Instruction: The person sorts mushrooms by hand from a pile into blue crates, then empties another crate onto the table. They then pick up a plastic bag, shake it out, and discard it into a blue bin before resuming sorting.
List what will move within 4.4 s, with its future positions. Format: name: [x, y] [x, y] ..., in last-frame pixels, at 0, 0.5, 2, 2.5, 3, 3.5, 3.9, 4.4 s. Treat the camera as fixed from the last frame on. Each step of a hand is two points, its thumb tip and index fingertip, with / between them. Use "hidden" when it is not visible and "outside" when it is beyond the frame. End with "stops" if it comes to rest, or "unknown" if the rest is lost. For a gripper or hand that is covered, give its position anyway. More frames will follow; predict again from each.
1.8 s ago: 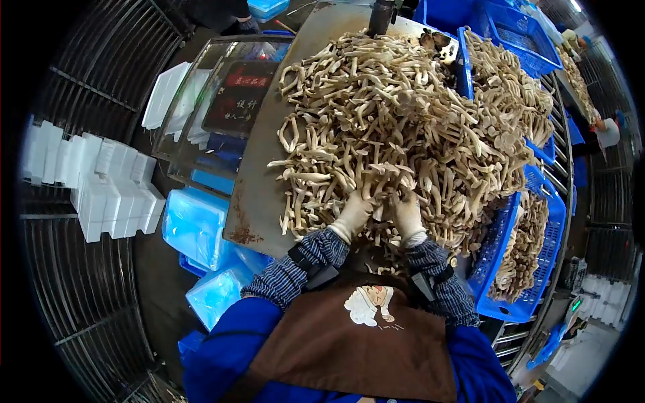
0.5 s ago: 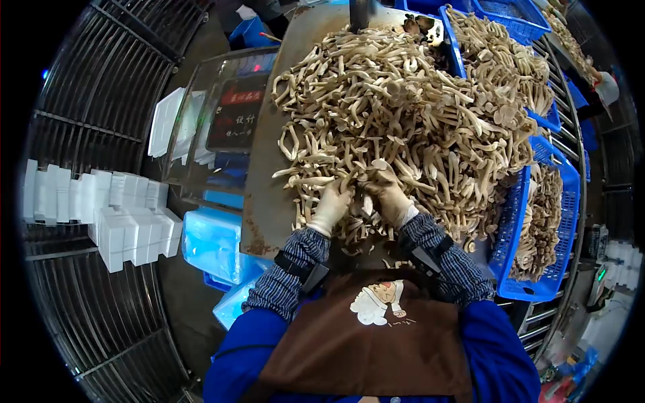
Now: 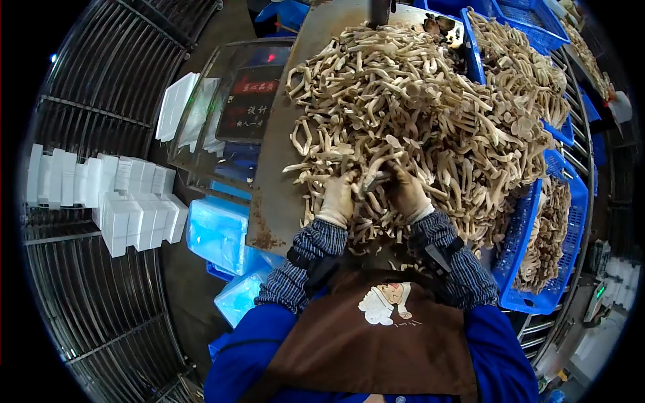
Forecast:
left hand: [357, 181]/[363, 172] [335, 174]/[335, 167] [346, 166]/[330, 149] [365, 159]/[365, 153] [357, 150]/[353, 143] [347, 149]/[331, 136] [408, 250]/[403, 236] [430, 231]/[437, 228]
right hand: [392, 168]/[383, 161] [398, 172]/[410, 154] [419, 148]/[428, 147] [409, 154]/[414, 152] [382, 169]/[390, 159] [408, 191]/[418, 174] [414, 144]/[427, 124] [451, 169]/[455, 156]

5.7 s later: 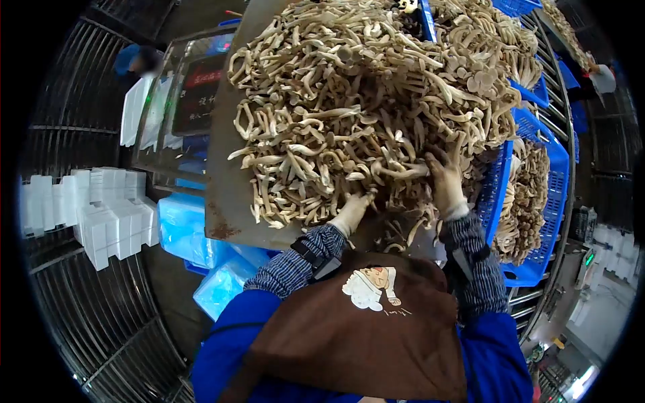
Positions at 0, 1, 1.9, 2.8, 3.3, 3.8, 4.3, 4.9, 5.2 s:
left hand: [372, 191]/[375, 193] [363, 166]/[370, 171] [335, 160]/[328, 136] [287, 150]/[292, 134] [333, 173]/[335, 164] [343, 178]/[349, 155] [329, 157]/[333, 143] [324, 156]/[319, 142] [313, 161]/[310, 137]
right hand: [430, 161]/[428, 146] [395, 185]/[412, 174] [354, 158]/[351, 138] [394, 199]/[394, 187] [391, 179]/[390, 168] [366, 175]/[367, 148] [356, 159]/[350, 138] [357, 164]/[360, 148] [379, 161]/[377, 148]

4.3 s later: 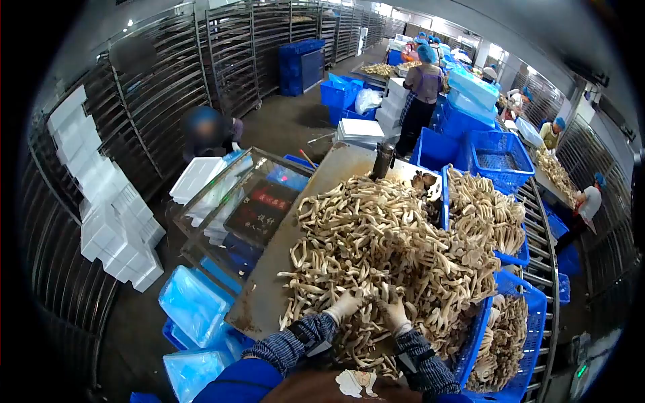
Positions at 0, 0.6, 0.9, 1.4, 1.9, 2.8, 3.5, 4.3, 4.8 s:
left hand: [359, 300]/[363, 291] [360, 296]/[357, 286] [352, 297]/[352, 281] [349, 291]/[350, 288] [332, 279]/[331, 272] [411, 290]/[402, 280] [382, 294]/[380, 284] [373, 292]/[388, 272] [342, 308]/[341, 299]
right hand: [378, 304]/[377, 289] [382, 305]/[384, 296] [394, 307]/[394, 299] [368, 313]/[373, 305] [362, 340]/[361, 331] [415, 313]/[422, 301] [399, 327]/[406, 314] [373, 329]/[386, 307] [385, 326]/[392, 317]

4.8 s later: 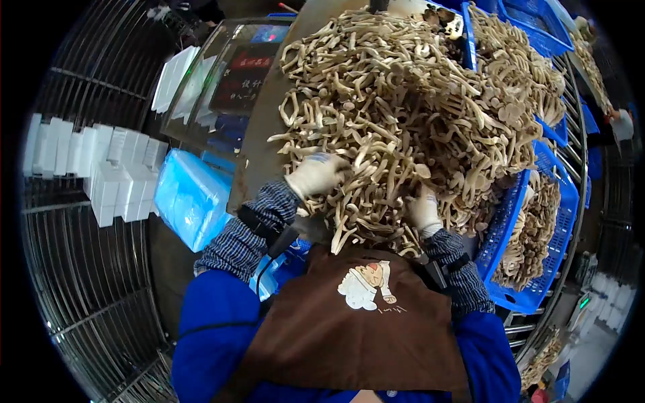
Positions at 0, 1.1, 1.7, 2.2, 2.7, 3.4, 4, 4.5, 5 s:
left hand: [343, 172]/[342, 160] [338, 234]/[354, 223] [412, 123]/[411, 118] [394, 113]/[387, 99] [330, 84]/[327, 79] [380, 207]/[402, 197] [346, 135]/[329, 108] [385, 164]/[385, 148] [388, 159]/[384, 141]
right hand: [403, 191]/[412, 179] [393, 201]/[391, 178] [439, 210]/[449, 202] [391, 140]/[385, 136] [363, 134]/[375, 121] [413, 180]/[427, 173] [377, 171]/[373, 153] [388, 177]/[390, 165] [398, 174]/[398, 161]

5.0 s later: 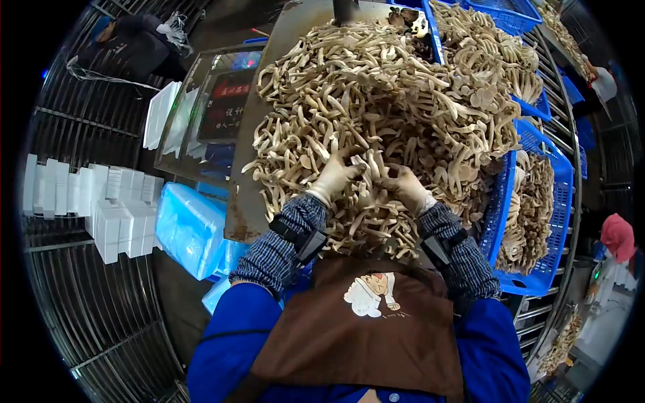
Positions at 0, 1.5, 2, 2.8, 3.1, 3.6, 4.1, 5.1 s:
left hand: [365, 164]/[360, 148] [310, 265]/[312, 253] [392, 205]/[387, 186] [425, 187]/[423, 172] [412, 187]/[410, 174] [302, 279]/[295, 275] [415, 149]/[403, 130] [379, 75]/[376, 49]
right hand: [378, 178]/[378, 165] [405, 177]/[413, 166] [436, 185]/[460, 176] [427, 184]/[433, 175] [430, 182]/[441, 174] [422, 158]/[436, 146] [447, 123]/[448, 120] [418, 173]/[421, 147]

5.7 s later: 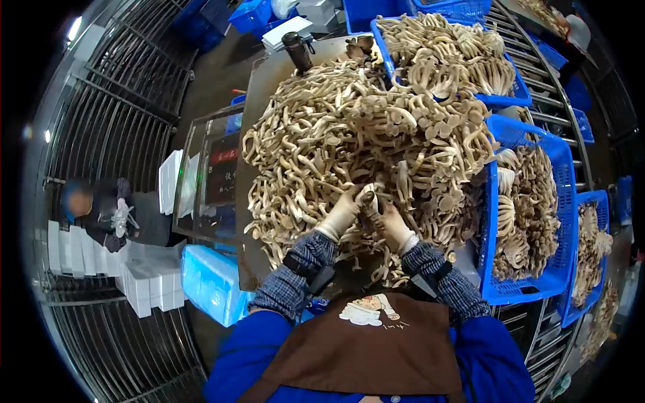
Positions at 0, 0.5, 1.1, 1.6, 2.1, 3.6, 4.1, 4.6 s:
bundle of clear plastic strips: [121, 217] [121, 217] [121, 217] [121, 217] [222, 211] [412, 377] [522, 377] [532, 365]
cluster of beige mushrooms: [370, 199] [367, 214] [364, 219] [345, 209] hidden hidden hidden hidden
left hand: [369, 190]/[367, 181] [360, 215]/[355, 201] [353, 227]/[353, 212] [341, 220]/[342, 203] [340, 258]/[342, 243] [436, 313]/[446, 286] [451, 380]/[457, 374] [484, 348]/[482, 346]
right hand: [372, 212]/[372, 195] [380, 226]/[385, 211] [370, 230]/[369, 218] [352, 215]/[362, 191] [227, 233]/[225, 199] [361, 321]/[367, 296] [504, 357]/[510, 356] [502, 360]/[506, 357]

